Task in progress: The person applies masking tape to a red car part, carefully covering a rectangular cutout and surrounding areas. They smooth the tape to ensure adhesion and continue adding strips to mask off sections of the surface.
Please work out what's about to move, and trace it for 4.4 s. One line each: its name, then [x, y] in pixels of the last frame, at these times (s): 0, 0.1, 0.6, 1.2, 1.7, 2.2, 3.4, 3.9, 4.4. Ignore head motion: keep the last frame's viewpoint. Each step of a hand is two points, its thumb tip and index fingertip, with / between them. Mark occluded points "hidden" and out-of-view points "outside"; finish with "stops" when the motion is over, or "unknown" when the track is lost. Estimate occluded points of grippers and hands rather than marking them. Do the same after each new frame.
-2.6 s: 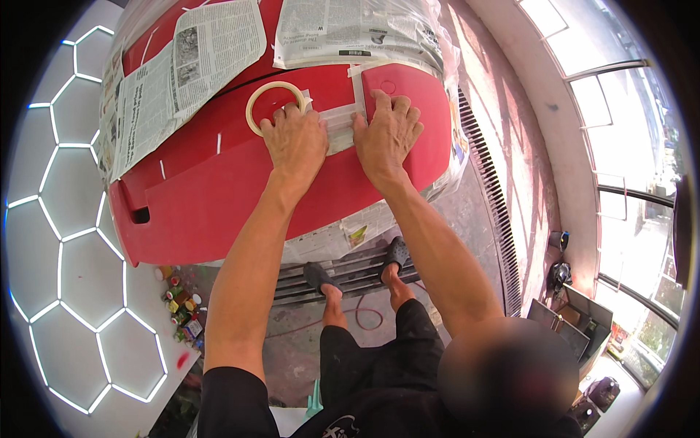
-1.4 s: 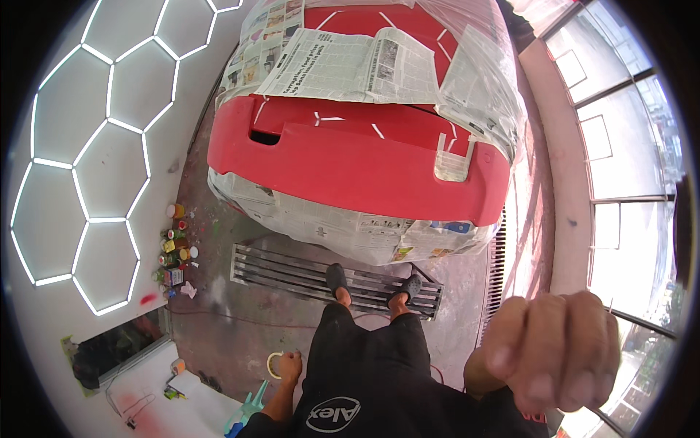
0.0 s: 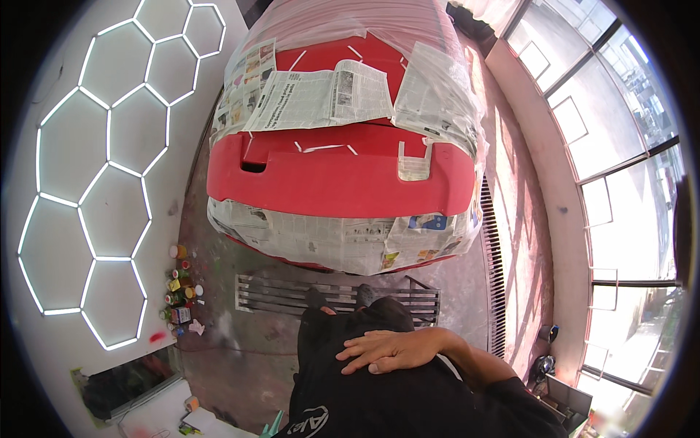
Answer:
roll of masking tape: hidden hidden hidden [211, 332] [218, 333] [217, 319] [239, 289] [254, 279] [229, 202]
left hand: [296, 365]/[299, 371] [295, 365]/[298, 370] [264, 359]/[268, 365] [222, 334]/[229, 327] [222, 336]/[217, 320] [219, 325]/[216, 306] [242, 304]/[247, 280] [255, 291]/[253, 262] [234, 213]/[225, 187]
right hand: [371, 372]/[342, 368] [373, 354]/[348, 347] [272, 349]/[275, 336] [225, 351]/[217, 346] [254, 357]/[250, 353] [235, 342]/[245, 339] [237, 297]/[252, 282] [279, 312]/[283, 322] [225, 207]/[233, 188]

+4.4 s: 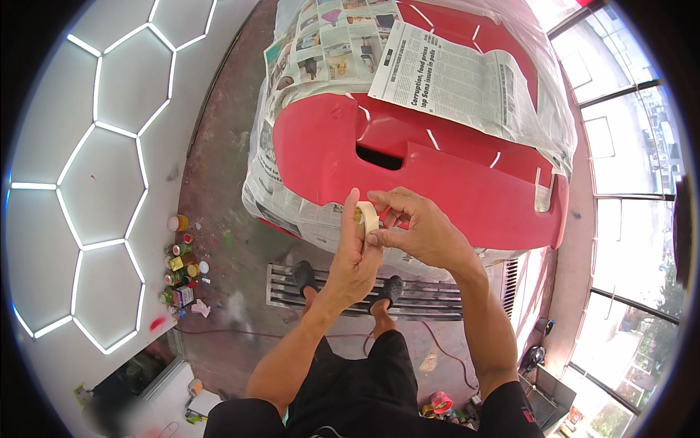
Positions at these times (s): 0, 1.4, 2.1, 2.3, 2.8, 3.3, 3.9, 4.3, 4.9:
roll of masking tape: [366, 222] [344, 162] [340, 160] [340, 159] [340, 160] [339, 159] [337, 158] [333, 174] [374, 273]
left hand: [375, 241]/[350, 191] [383, 163]/[360, 135] [378, 156]/[357, 137] [378, 154]/[358, 138] [378, 155]/[359, 143] [375, 154]/[359, 144] [375, 155]/[357, 145] [367, 164]/[347, 159] [399, 280]/[395, 273]
right hand: [373, 238]/[373, 199] [365, 97]/[366, 97] [362, 99]/[363, 100] [361, 100]/[363, 99] [359, 99]/[362, 95] [361, 115]/[361, 103] [358, 124]/[359, 100] [360, 130]/[360, 103] [359, 122]/[365, 102]

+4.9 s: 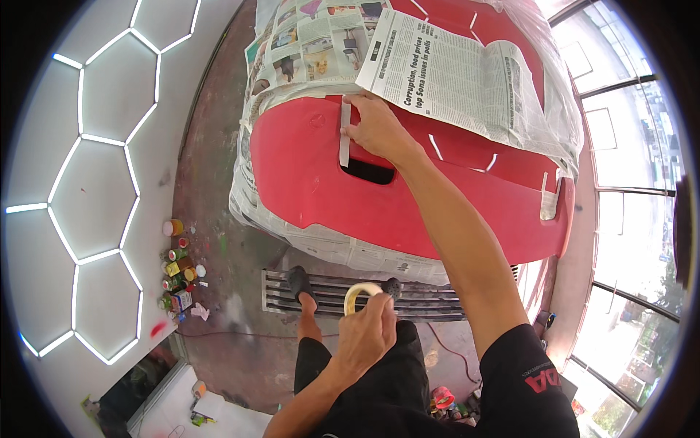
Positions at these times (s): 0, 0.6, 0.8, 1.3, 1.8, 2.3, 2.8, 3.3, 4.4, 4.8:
roll of masking tape: [363, 299] [278, 382] [277, 378] [276, 378] [277, 378] [295, 260] [251, 185] [267, 106] [291, 71] [293, 70]
short masking tape strip: hidden hidden hidden hidden hidden hidden [361, 123] [324, 116] [336, 98] [336, 100]
left hand: [391, 306]/[387, 299] [280, 375]/[281, 373] [279, 371]/[280, 370] [278, 373]/[278, 371] [278, 372]/[279, 371] [296, 284]/[281, 230] [298, 208]/[283, 179] [313, 110]/[305, 117] [325, 93]/[315, 94] [325, 94]/[315, 94]
right hand: [344, 127]/[350, 103] [349, 158]/[351, 166] [351, 160]/[353, 167] [351, 161]/[359, 172] [352, 158]/[370, 166] [291, 272]/[290, 243] [377, 119]/[378, 121] [337, 116]/[339, 115] [347, 100]/[349, 106] [346, 103]/[352, 109]

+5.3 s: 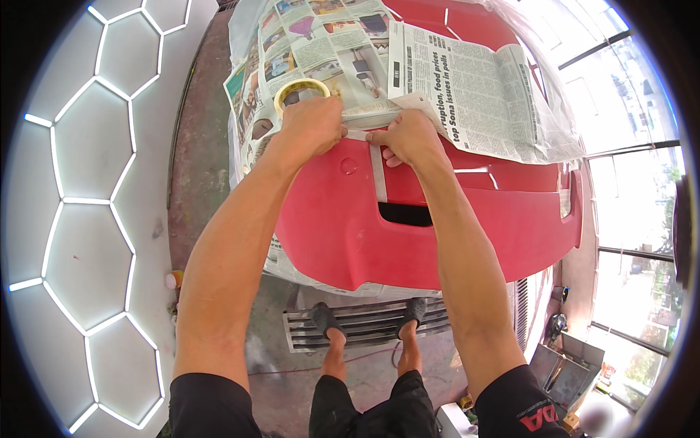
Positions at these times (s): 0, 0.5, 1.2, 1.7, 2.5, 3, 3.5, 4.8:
roll of masking tape: [302, 99] [313, 166] [282, 123] [287, 123] [407, 322] [360, 282] [360, 189] [370, 186]
short masking tape strip: hidden hidden hidden hidden hidden [464, 212] [428, 185] [426, 187]
left hand: [341, 132]/[326, 125] [322, 199]/[337, 128] [347, 125]/[337, 121] [338, 129]/[335, 124] [413, 338]/[406, 294] [435, 259]/[401, 234] [423, 193]/[411, 197] [417, 197]/[408, 199]
right hand: [370, 138]/[387, 141] [334, 191]/[335, 162] [373, 130]/[377, 133] [353, 130]/[392, 107] [426, 322]/[425, 309] [468, 199]/[464, 199] [431, 175]/[427, 172] [428, 176]/[422, 172]

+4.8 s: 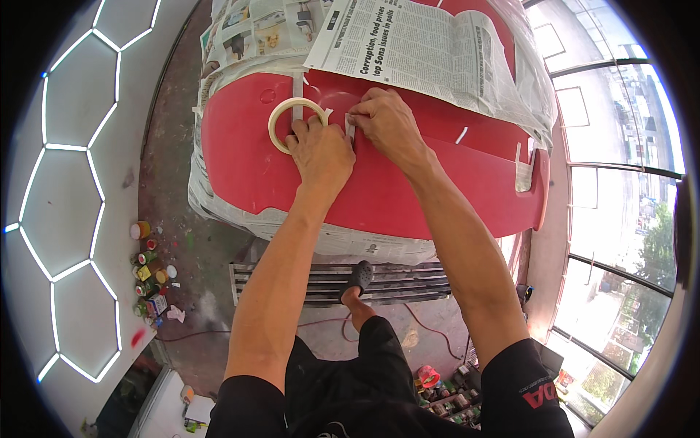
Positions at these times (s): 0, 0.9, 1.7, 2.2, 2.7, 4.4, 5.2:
roll of masking tape: [297, 124] [298, 113] [297, 109] [294, 88] [323, 232] [300, 90] [302, 282]
left hand: [344, 139]/[336, 141] [345, 142]/[330, 137] [347, 138]/[331, 133] [344, 105]/[334, 95] [341, 268]/[329, 210] [336, 131]/[327, 105] [304, 304]/[300, 259]
right hand: [355, 117]/[352, 114] [369, 103]/[371, 99] [437, 201]/[438, 196] [424, 234]/[425, 225] [373, 172]/[376, 147] [356, 113]/[356, 100] [317, 287]/[313, 274]

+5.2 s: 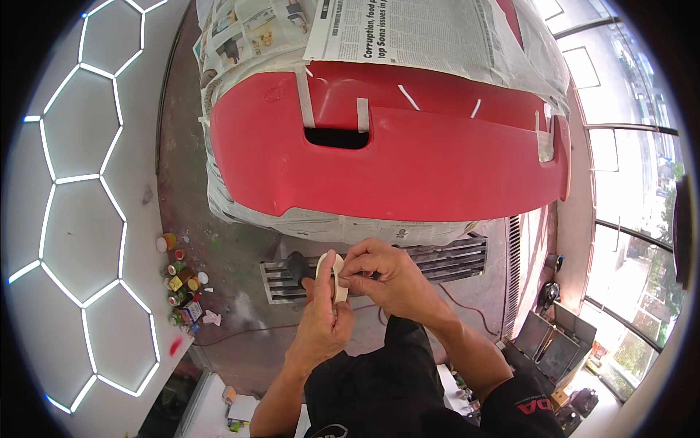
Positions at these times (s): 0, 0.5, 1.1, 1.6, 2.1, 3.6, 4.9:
roll of masking tape: [334, 278] [367, 264] [264, 14] [270, 32] stops
masking tape strip: hidden [422, 269] [506, 235] [417, 187] [350, 140] [325, 129] [326, 142]
left hand: [337, 300]/[329, 256] [395, 278]/[389, 253] [295, 13]/outside [313, 87]/[317, 49] [331, 156]/[329, 131] [299, 120]/[307, 120] [297, 130]/[306, 136]
right hand: [349, 283]/[343, 270] [457, 265]/[463, 258] [506, 236]/[508, 231] [429, 177]/[448, 152] [365, 140]/[363, 124] [346, 137]/[343, 133] [340, 143]/[353, 153]

